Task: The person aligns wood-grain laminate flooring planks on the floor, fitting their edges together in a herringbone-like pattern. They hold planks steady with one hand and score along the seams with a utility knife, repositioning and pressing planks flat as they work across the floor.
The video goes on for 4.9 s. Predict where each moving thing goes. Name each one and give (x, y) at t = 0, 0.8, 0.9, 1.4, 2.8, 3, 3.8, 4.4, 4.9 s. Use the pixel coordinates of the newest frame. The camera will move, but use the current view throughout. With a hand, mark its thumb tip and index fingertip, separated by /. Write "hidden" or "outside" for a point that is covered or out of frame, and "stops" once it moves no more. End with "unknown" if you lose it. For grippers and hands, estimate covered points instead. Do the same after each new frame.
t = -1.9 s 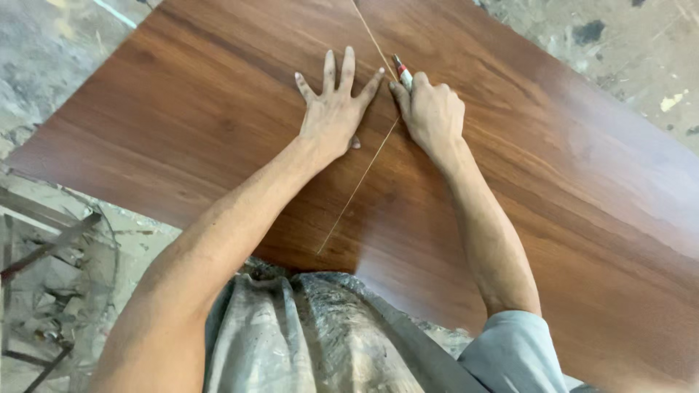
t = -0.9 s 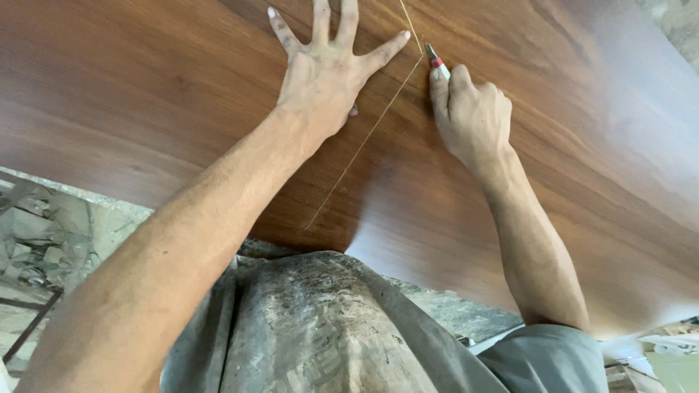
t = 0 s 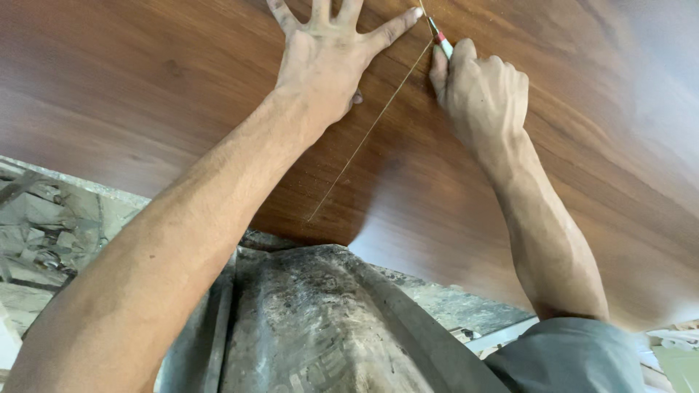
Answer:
red and white utility knife: (443, 45) (412, 68) (416, 68) (425, 72) (333, 175) (345, 160) (413, 181) (301, 199) (290, 197)
large wood-grain laminate sheet: (557, 142) (557, 142) (557, 142) (557, 142) (557, 142) (433, 198) (412, 45) (387, 142) (350, 228)
right hand: (437, 53)/(462, 74) (404, 77)/(403, 99) (408, 76)/(407, 98) (415, 76)/(419, 101) (318, 175)/(330, 191) (332, 163)/(346, 173) (396, 165)/(404, 171) (296, 185)/(308, 195) (286, 195)/(296, 199)

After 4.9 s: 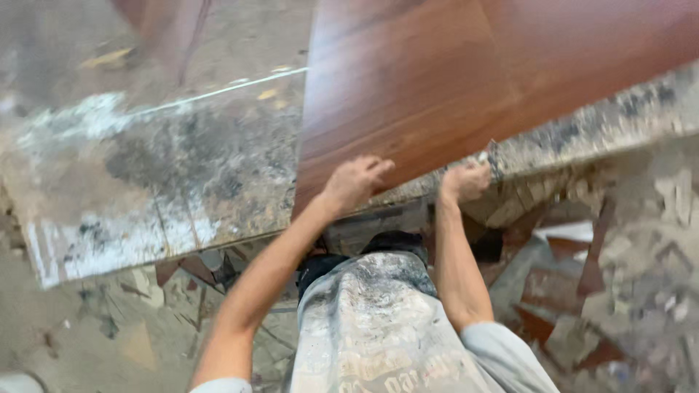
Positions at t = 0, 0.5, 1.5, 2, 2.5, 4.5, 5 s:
red and white utility knife: (483, 158) (475, 175) (493, 144) (451, 166) (409, 188) (391, 195) (392, 176)
large wood-grain laminate sheet: (524, 60) (478, 117) (461, 133) (461, 133) (461, 133) (461, 133) (451, 155)
left hand: (380, 179)/(392, 161) (406, 132)/(466, 108) (396, 141)/(468, 130) unknown
right hand: (478, 157)/(488, 157) (469, 175)/(485, 178) (490, 142)/(478, 157) unknown

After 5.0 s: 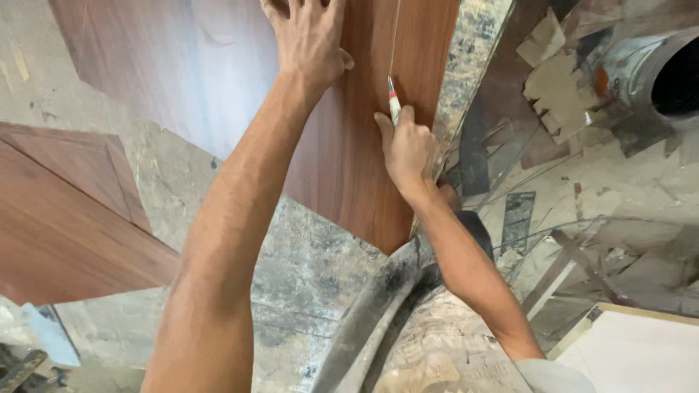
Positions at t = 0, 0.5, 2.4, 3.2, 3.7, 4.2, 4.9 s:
red and white utility knife: (394, 106) (399, 74) (387, 148) (384, 231) (388, 168) (385, 239) (418, 186)
large wood-grain laminate sheet: (421, 44) (373, 121) (389, 239) (389, 239) (389, 239) (389, 239) (421, 138)
left hand: (350, 62)/outside (351, 164)/(361, 99) (355, 183)/(364, 126) (362, 184)/(373, 126) (357, 176)/(369, 119) (364, 179)/(378, 118) (357, 173)/(380, 106)
right hand: (380, 114)/(402, 122) (380, 88)/(402, 91) (384, 156)/(391, 162) (379, 241)/(391, 245) (382, 176)/(393, 181) (380, 248)/(392, 253) (395, 192)/(413, 184)

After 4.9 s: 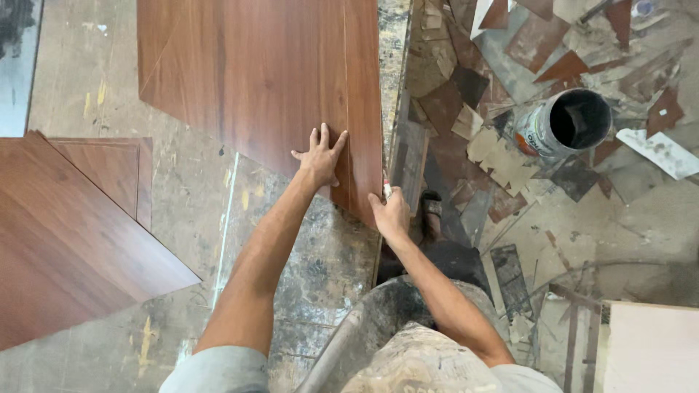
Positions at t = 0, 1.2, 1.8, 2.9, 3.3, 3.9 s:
red and white utility knife: (387, 189) (385, 77) (353, 72) (371, 63) outside outside
large wood-grain laminate sheet: (355, 44) outside outside outside outside outside
left hand: (336, 188)/(348, 130) (326, 124)/(309, 83) (317, 153)/(320, 92) (308, 156)/(316, 101) (317, 58)/(282, 46) (320, 43)/(285, 37)
right hand: (369, 194)/(383, 191) (367, 80)/(372, 79) (337, 75)/(345, 71) (365, 67)/(364, 71) outside outside

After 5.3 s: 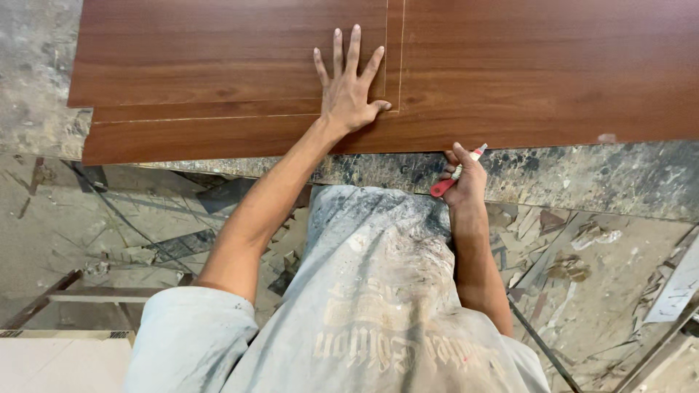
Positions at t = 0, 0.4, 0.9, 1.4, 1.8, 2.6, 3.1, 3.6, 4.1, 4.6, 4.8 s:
red and white utility knife: (458, 171) (413, 174) (412, 158) (414, 147) (411, 160) (384, 40) (554, 128) (469, 105) (399, 128) stops
large wood-grain laminate sheet: (513, 60) (512, 77) (515, 78) (552, 39) outside outside stops
angled wood-grain laminate piece: (235, 44) (235, 44) (235, 44) (235, 44) (235, 44) outside outside outside stops
scored angled wood-grain laminate piece: hidden hidden hidden hidden hidden hidden outside outside (210, 30) (281, 99) (321, 115)
left hand: (389, 111)/(381, 47) (394, 114)/(388, 45) (391, 111)/(406, 65) (392, 97)/(418, 69) (367, 56)/outside (148, 36)/(79, 22) (126, 52)/(91, 61) outside outside (129, 272)/(92, 265) (187, 294)/(157, 302)
right hand: (458, 144)/(459, 150) (407, 148)/(409, 153) (398, 138)/(404, 145) (399, 127)/(406, 133) (403, 131)/(403, 134) (365, 8)/(371, 9) (575, 93)/(573, 91) (465, 93)/(466, 87) (389, 130)/(373, 102) (387, 125)/(375, 92) (383, 122)/(373, 93)

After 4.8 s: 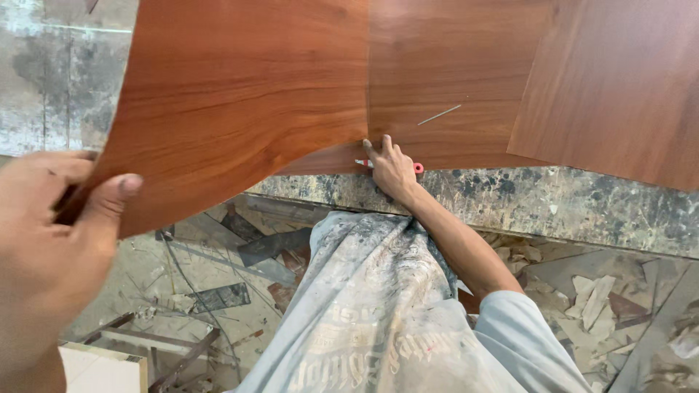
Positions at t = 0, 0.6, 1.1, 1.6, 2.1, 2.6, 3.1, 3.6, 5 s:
red and white utility knife: (389, 166) (392, 131) (411, 54) outside outside outside outside outside (421, 108)
scored angled wood-grain laminate piece: (240, 87) (218, 46) (263, 70) (236, 76) (277, 48) (306, 11) outside (235, 75) (239, 46)
left hand: (128, 177)/(114, 188) (14, 48)/(61, 61) (200, 127)/(199, 128) (258, 158)/(253, 154) (317, 137)/(291, 126) (335, 130)/(321, 123) (342, 94)/(327, 81) (282, 146)/(280, 151) (295, 109)/(281, 108)
right hand: (376, 165)/(366, 140) (391, 134)/(387, 119) (394, 50)/(400, 54) outside (368, 1)/outside outside outside outside (395, 114)/(380, 101)

